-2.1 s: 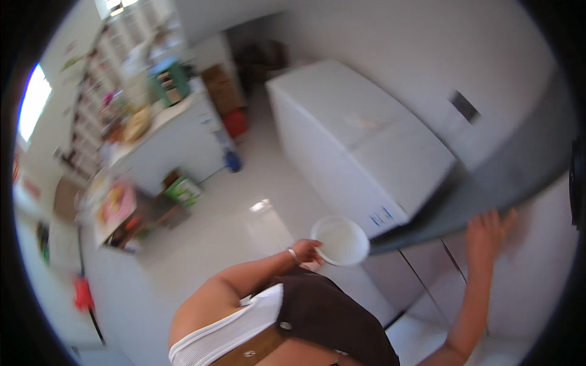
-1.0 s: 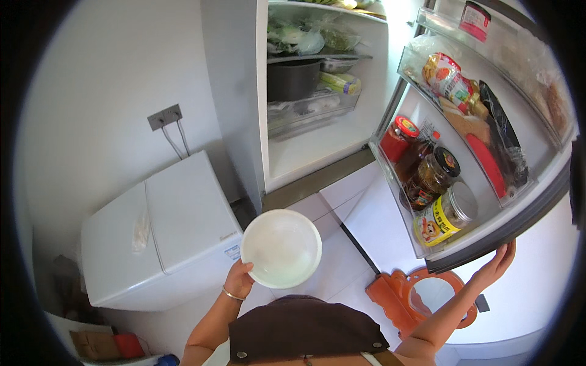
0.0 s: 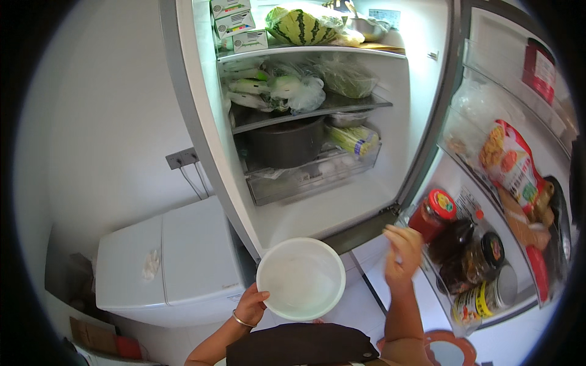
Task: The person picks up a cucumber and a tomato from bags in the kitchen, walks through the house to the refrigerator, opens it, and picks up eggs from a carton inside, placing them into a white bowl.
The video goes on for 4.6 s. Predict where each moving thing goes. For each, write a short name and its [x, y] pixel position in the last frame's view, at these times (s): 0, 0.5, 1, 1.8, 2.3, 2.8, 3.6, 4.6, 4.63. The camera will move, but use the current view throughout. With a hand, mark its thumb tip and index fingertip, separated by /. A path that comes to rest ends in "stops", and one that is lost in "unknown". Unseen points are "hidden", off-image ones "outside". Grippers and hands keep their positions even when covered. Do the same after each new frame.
clear refrigerator drawer: [316, 178] [316, 178] [330, 177] [340, 215] [333, 215] stops
clear plastic bag with dark contents: hidden hidden hidden [339, 178] [339, 178] [339, 178] [338, 172] [342, 165] [342, 165]
left hand: [266, 293]/[274, 281] [272, 293]/[275, 279] [266, 293]/[273, 280] [273, 276]/[287, 268] [272, 272]/[289, 264] [269, 271]/[287, 263] [268, 273]/[287, 265] [269, 274]/[287, 269] [270, 274]/[287, 270]
right hand: [393, 244]/[391, 234] [329, 184]/[325, 186] [329, 184]/[328, 184] [347, 224]/[348, 221] [359, 228]/[354, 226] [368, 188]/[366, 188] [359, 169]/[360, 172] [366, 187]/[364, 179] [365, 190]/[365, 181]

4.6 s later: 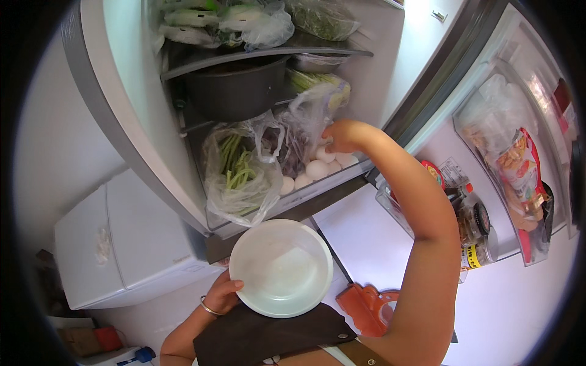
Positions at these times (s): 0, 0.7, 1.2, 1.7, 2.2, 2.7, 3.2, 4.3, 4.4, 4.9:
white plastic bowl: [281, 268] [298, 262] [310, 259] [310, 256] [318, 257] [319, 255] [323, 248] [301, 257] stops
white egg: hidden [313, 169] [313, 169] [311, 168] [311, 167] [322, 150] [353, 166] [294, 266] stops
white egg: hidden hidden hidden hidden hidden [343, 154] [376, 168] [307, 245] [307, 245] [302, 247]
left hand: [241, 284]/[254, 265] [260, 270]/[273, 258] [275, 265]/[285, 252] [274, 262]/[285, 250] [282, 260]/[294, 252] [283, 256]/[294, 251] [284, 252]/[297, 249] [261, 263]/[275, 249] [261, 262]/[274, 250] [256, 263]/[270, 250]
right hand: [327, 153]/[323, 140] [315, 166]/[318, 151] [319, 172]/[313, 159] [320, 176]/[312, 163] [317, 178]/[311, 165] [325, 156]/[320, 150] [355, 181]/[343, 159] [329, 225]/[328, 216] [348, 178]/[349, 175] [344, 147]/[341, 132]

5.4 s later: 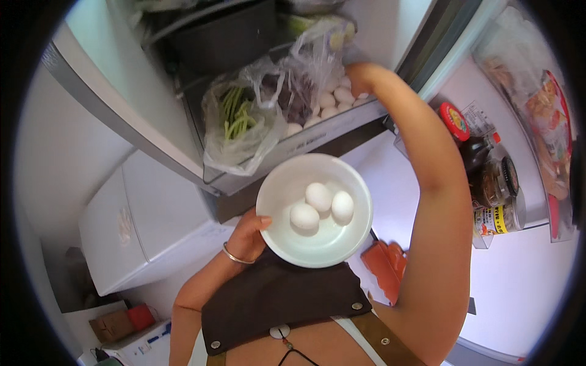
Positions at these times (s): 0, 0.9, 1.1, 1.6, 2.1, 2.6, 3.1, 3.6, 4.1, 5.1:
white plastic bowl: [314, 210] [315, 210] [313, 212] [311, 208] [311, 208] [306, 209] [306, 208] [309, 208] [305, 209] [300, 206]
clear refrigerator drawer: [307, 141] [307, 141] [307, 141] [307, 141] [307, 141] [307, 141] [307, 141] [307, 141] [307, 141] [281, 86]
white egg: [304, 218] [305, 217] [303, 219] [300, 214] [301, 215] [297, 216] [297, 215] [294, 206] [277, 214] [271, 210]
white egg: [319, 196] [317, 197] [315, 200] [313, 197] [312, 197] [308, 196] [307, 194] [310, 190] [297, 202] [290, 197]
white egg: [342, 206] [341, 205] [339, 206] [335, 200] [334, 203] [329, 203] [330, 200] [331, 193] [315, 190] [308, 185]
white egg: hidden hidden hidden hidden hidden hidden [360, 123] [313, 230] [299, 231] [295, 225]
white egg: hidden [360, 92] [356, 87] [345, 80] [344, 98] [347, 96] [388, 121] [351, 169] [318, 209] [321, 206]
right hand: [357, 96]/[355, 87] [347, 90]/[345, 83] [343, 87]/[343, 81] [326, 80]/[324, 72] [328, 110]/[322, 97] [334, 104]/[333, 95] [363, 147]/[354, 116] [329, 233]/[313, 222] [315, 197]/[311, 186] [270, 79]/[282, 89]

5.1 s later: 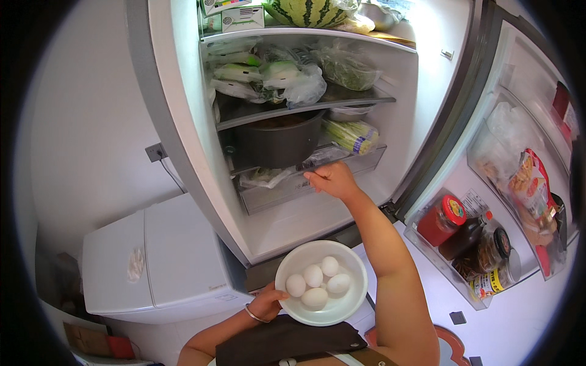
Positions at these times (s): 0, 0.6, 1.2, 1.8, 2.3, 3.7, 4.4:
white plastic bowl: [321, 283] [309, 290] [304, 310] [286, 319] [280, 330] [222, 347] outside
refrigerator door: [510, 174] [510, 174] [518, 175] [523, 179] [539, 232] [264, 292] [408, 357]
white egg: [296, 285] [283, 295] [280, 308] [265, 327] [262, 342] [204, 349] outside
white egg: [313, 275] [300, 285] [297, 303] [279, 315] [273, 330] [213, 342] outside
white egg: [330, 266] [315, 274] [314, 299] [292, 305] [285, 317] [224, 336] outside
white egg: [315, 298] [303, 306] [295, 323] [284, 333] [283, 345] [220, 356] outside
white egg: [339, 284] [326, 291] [321, 317] [302, 318] [298, 327] [234, 348] outside
left hand: [288, 295]/[298, 278] [276, 303]/[286, 288] [270, 315]/[282, 298] [256, 336]/[264, 317] [252, 355]/[258, 336] [198, 356]/[206, 341] outside
right hand: [308, 176]/[315, 184] [328, 201]/[328, 197] [472, 292]/[482, 286] [459, 300]/[474, 287] outside [247, 305]/[243, 303] outside

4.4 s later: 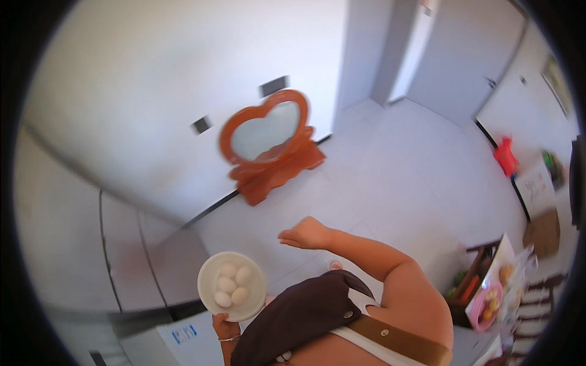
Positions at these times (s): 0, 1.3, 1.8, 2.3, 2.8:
white plastic bowl: [233, 286] [455, 132] [478, 129] [498, 136] [511, 130]
white egg: [223, 298] [450, 126] [474, 124] [494, 129] [509, 125]
white egg: [226, 285] [455, 129] [478, 127] [498, 133] [511, 128]
white egg: [228, 271] [460, 131] [482, 129] [501, 137] [514, 131]
white egg: [240, 295] [454, 135] [476, 132] [496, 136] [510, 130]
white egg: [243, 275] [460, 138] [481, 135] [501, 141] [514, 135]
left hand: [225, 314]/[222, 294] [449, 123]/[449, 129] [474, 121]/[473, 127] [493, 124]/[493, 129] [507, 121]/[507, 125]
right hand: [285, 242]/[287, 239] [432, 263]/[430, 267] [492, 169]/[491, 173] [484, 218]/[482, 219] [512, 181]/[510, 182]

